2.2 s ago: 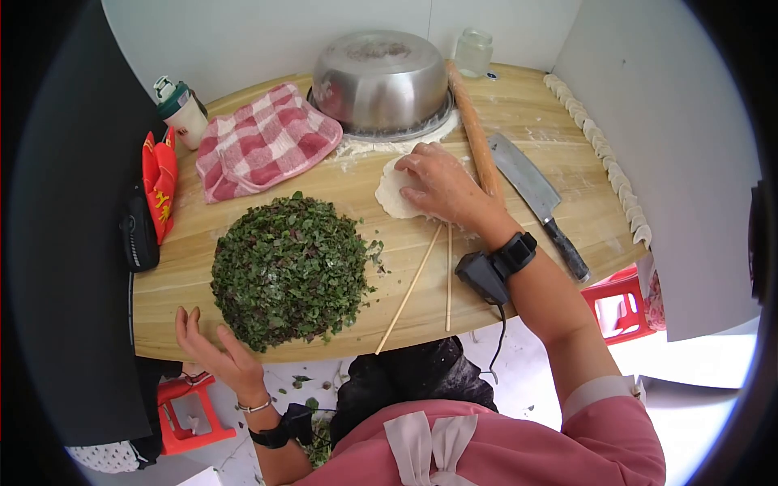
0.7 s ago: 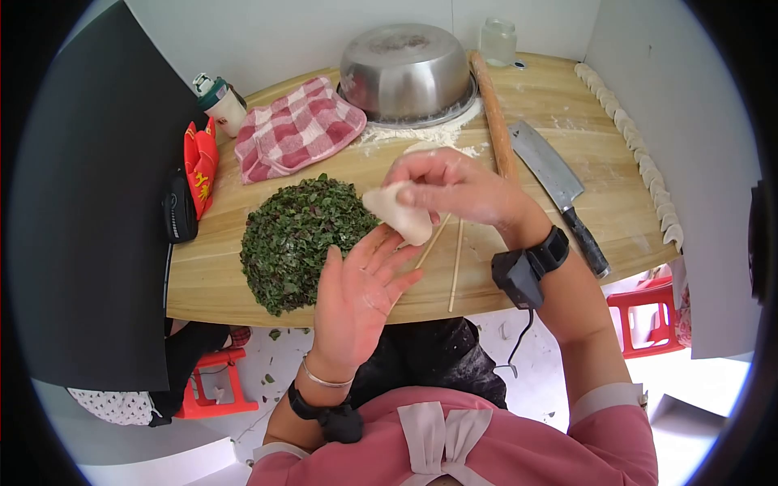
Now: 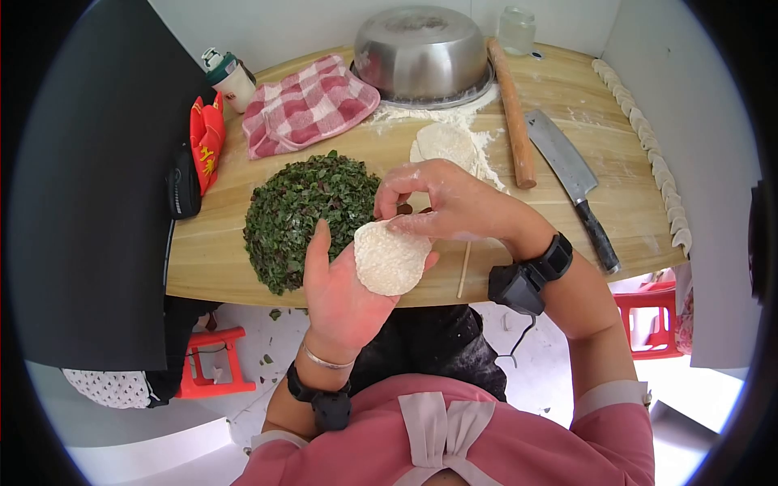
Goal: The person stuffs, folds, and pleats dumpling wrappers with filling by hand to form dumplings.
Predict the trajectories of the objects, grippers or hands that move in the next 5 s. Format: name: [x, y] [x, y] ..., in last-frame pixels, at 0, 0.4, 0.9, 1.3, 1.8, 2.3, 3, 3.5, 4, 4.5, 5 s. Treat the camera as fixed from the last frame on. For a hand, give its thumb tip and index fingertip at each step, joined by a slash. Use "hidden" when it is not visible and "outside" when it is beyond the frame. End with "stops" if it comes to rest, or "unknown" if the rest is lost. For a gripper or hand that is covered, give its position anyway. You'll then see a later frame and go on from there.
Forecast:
round dumpling wrapper: [390, 256] [394, 268] [313, 284] [299, 327] [287, 322] [289, 272] [293, 242] [309, 236] [321, 226] stops
pair of wooden chopsticks: [466, 256] [466, 256] [442, 245] [421, 257] [427, 172] [387, 174] [399, 158] [407, 144] [385, 173] [388, 166] [395, 158]
left hand: [317, 219]/[398, 205] [330, 230]/[402, 216] [312, 284]/[311, 273] [302, 324]/[298, 320] [267, 317]/[270, 307] [255, 271]/[277, 240] [255, 245]/[282, 215] [265, 231]/[302, 206] [278, 220]/[316, 197] stops
right hand: [397, 230]/[391, 219] [406, 259]/[404, 248] [467, 263]/[463, 253] [433, 263]/[429, 253] [455, 115]/[444, 128] [370, 169]/[370, 179] [380, 147]/[374, 159] [392, 126]/[384, 141] [372, 156]/[366, 170] [384, 139]/[376, 157] [392, 124]/[385, 147]

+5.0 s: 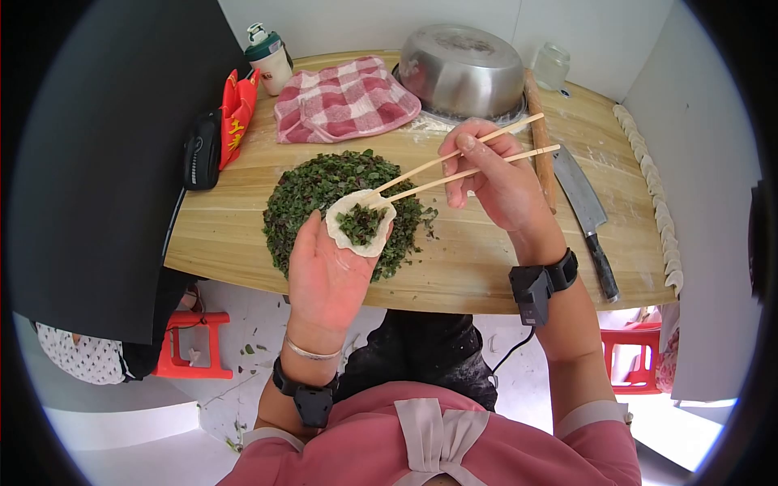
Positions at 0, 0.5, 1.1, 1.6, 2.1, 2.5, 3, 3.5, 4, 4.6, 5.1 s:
round dumpling wrapper: [360, 222] [345, 223] [327, 223] [334, 224] [358, 222] [368, 224] [370, 232] [354, 232] [351, 233] [354, 242] [362, 247]
pair of wooden chopsticks: [462, 166] [464, 165] [444, 199] [423, 228] [432, 227] stops
right hand: [462, 134]/[449, 154] [462, 134]/[450, 156] [432, 184]/[428, 174] [433, 219]/[422, 213] [392, 250]/[388, 235] [397, 219]/[403, 208] [400, 224]/[409, 206] [391, 251]/[409, 225] [386, 244]/[395, 231] [383, 250]/[399, 237] [383, 268]/[403, 243]

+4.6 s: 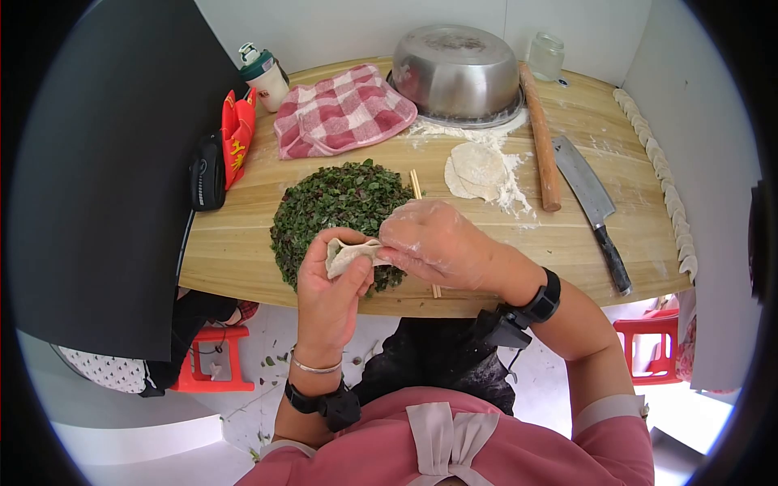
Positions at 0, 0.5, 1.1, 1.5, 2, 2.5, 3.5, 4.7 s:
round dumpling wrapper: [353, 255] [361, 260] [369, 261] [367, 255] [385, 270] [386, 275] [389, 280] [396, 298]
left hand: [365, 256]/[354, 235] [370, 261]/[362, 243] [379, 270]/[369, 243] [380, 270]/[376, 241] [386, 273]/[392, 249] [380, 268]/[385, 241] [385, 272]/[390, 255] [393, 277]/[400, 269]
right hand: [381, 262]/[396, 247] [381, 279]/[401, 253] [388, 280]/[412, 258] [384, 273]/[407, 259] [387, 283]/[420, 255] [383, 271]/[395, 257] [385, 274]/[404, 253] [385, 269]/[402, 262]

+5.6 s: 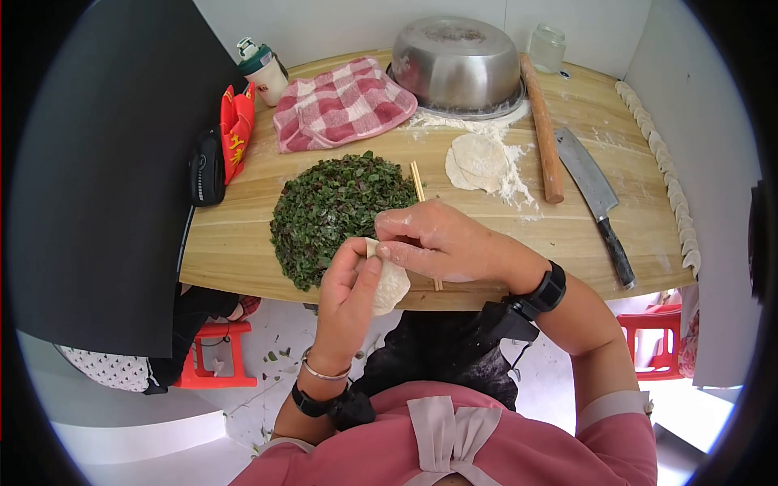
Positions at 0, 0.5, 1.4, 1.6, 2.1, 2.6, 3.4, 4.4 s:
round dumpling wrapper: [388, 279] [379, 271] [371, 265] [375, 268] [377, 270] [391, 266] [378, 266] [361, 239]
left hand: [377, 259]/[384, 249] [366, 254]/[376, 245] [369, 262]/[372, 252] [371, 264]/[372, 254] [374, 267]/[380, 260] [383, 272]/[388, 260] [382, 270]/[388, 261] [361, 249]/[352, 223]
right hand: [384, 254]/[403, 246] [383, 251]/[398, 246] [388, 249]/[399, 246] [383, 255]/[397, 249] [387, 260]/[402, 253] [388, 239]/[404, 245] [392, 248]/[408, 248] [385, 246]/[385, 230]

